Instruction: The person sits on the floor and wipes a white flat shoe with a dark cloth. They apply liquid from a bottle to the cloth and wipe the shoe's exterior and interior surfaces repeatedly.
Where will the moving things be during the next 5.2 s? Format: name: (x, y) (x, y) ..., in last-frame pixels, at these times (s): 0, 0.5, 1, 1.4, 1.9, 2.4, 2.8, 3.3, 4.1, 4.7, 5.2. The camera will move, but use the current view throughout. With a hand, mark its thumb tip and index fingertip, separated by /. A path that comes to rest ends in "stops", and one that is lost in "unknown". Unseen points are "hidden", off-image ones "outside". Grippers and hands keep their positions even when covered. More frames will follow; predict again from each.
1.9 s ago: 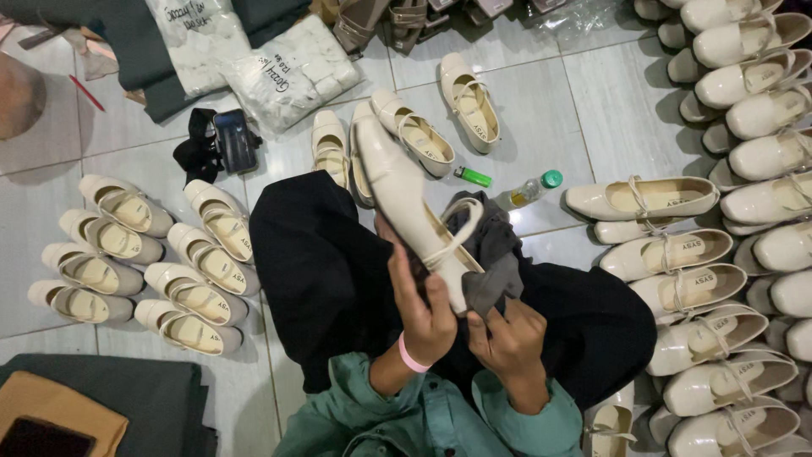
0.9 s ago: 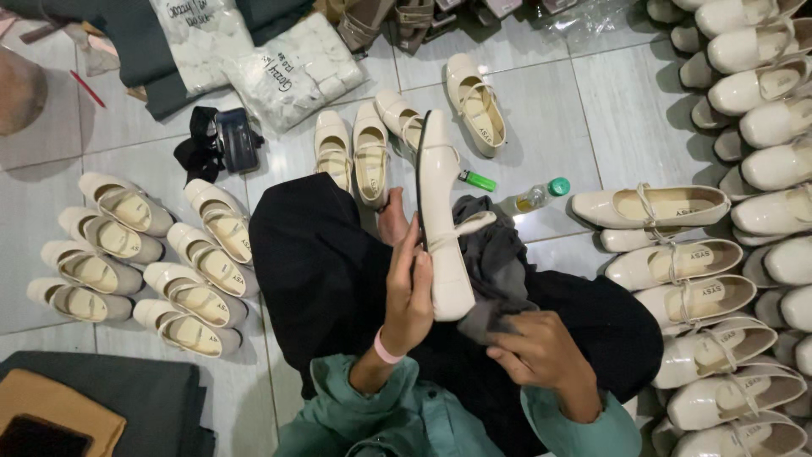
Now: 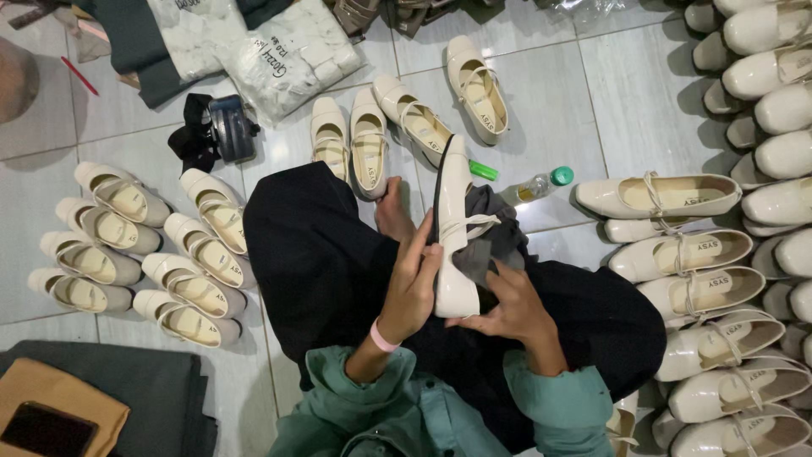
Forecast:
cream flat shoe with strap: (453, 228) (461, 232) (462, 222) (442, 208) (415, 242) (416, 245) (418, 243) (413, 245) (451, 197) (399, 207) (389, 220)
dark grey cloth: (492, 237) (494, 268) (502, 256) (503, 251) (498, 240) (496, 234) (495, 235) (495, 235) (519, 210) (530, 216) (525, 214)
small clear bottle with green cap: (542, 185) (542, 185) (542, 185) (542, 185) (542, 185) (542, 185) (542, 185) (542, 185) (543, 184) (589, 179) (575, 176)
left hand: (437, 249)/(433, 213) (444, 253)/(441, 218) (444, 256)/(436, 213) (445, 265)/(420, 222) (473, 291)/(442, 240) (473, 291)/(459, 254) (470, 285)/(448, 240) (476, 289)/(438, 240) (498, 242)/(451, 184) (481, 286)/(448, 239) (498, 306)/(428, 247)
right hand: (452, 322)/(466, 265) (469, 325)/(475, 318) (475, 327)/(496, 283) (478, 307)/(506, 270) (493, 296)/(525, 261) (491, 293)/(516, 255) (494, 301)/(518, 259) (498, 304)/(521, 264) (537, 173)/(562, 175) (635, 184)/(645, 190) (631, 171)/(662, 198)

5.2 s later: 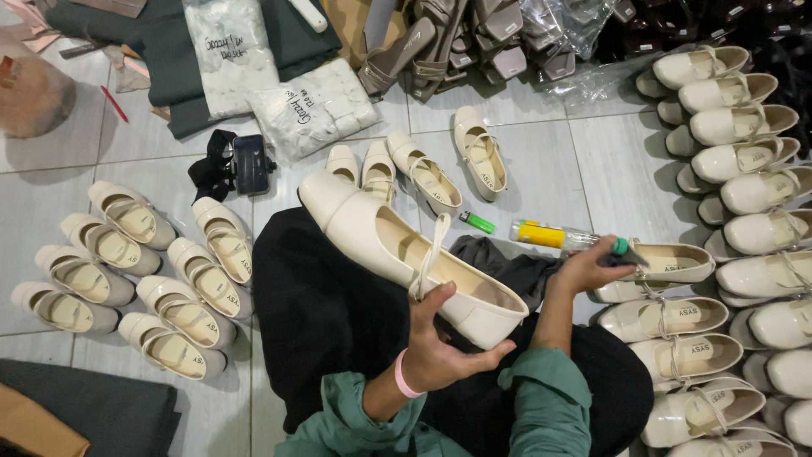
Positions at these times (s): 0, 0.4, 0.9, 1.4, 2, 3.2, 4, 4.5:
cream flat shoe with strap: (412, 260) (422, 261) (429, 267) (429, 269) (429, 266) (479, 273) (477, 303) (472, 297)
dark grey cloth: (518, 270) (505, 265) (523, 311) (524, 313) (521, 308) (523, 308) (513, 312) (511, 318)
small clear bottle with green cap: (565, 239) (548, 238) (552, 244) stops
left hand: (508, 348)/(449, 286) (510, 353)/(458, 293) (522, 366)/(485, 307) (520, 374)/(495, 320) (514, 368)/(488, 315) (474, 368)/(489, 296) (458, 360)/(482, 317) (460, 353)/(480, 308)
right hand: (613, 238)/(639, 264) (554, 226)/(580, 229) (535, 373)/(543, 366) (537, 376)/(539, 370) (542, 380)/(535, 369) (528, 367)/(511, 351) (509, 371)/(493, 361) (510, 377)/(498, 365)

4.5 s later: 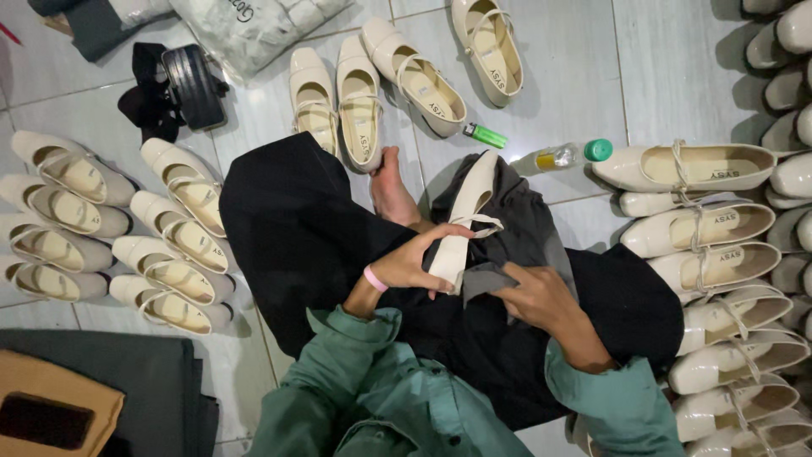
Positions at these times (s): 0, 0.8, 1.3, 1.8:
left hand: (449, 288)/(473, 235) (443, 300)/(474, 245) (446, 298)/(471, 240) (447, 310)/(473, 248)
right hand: (506, 298)/(493, 289) (487, 301)/(481, 300) (487, 310)/(475, 305) (500, 294)/(489, 285)

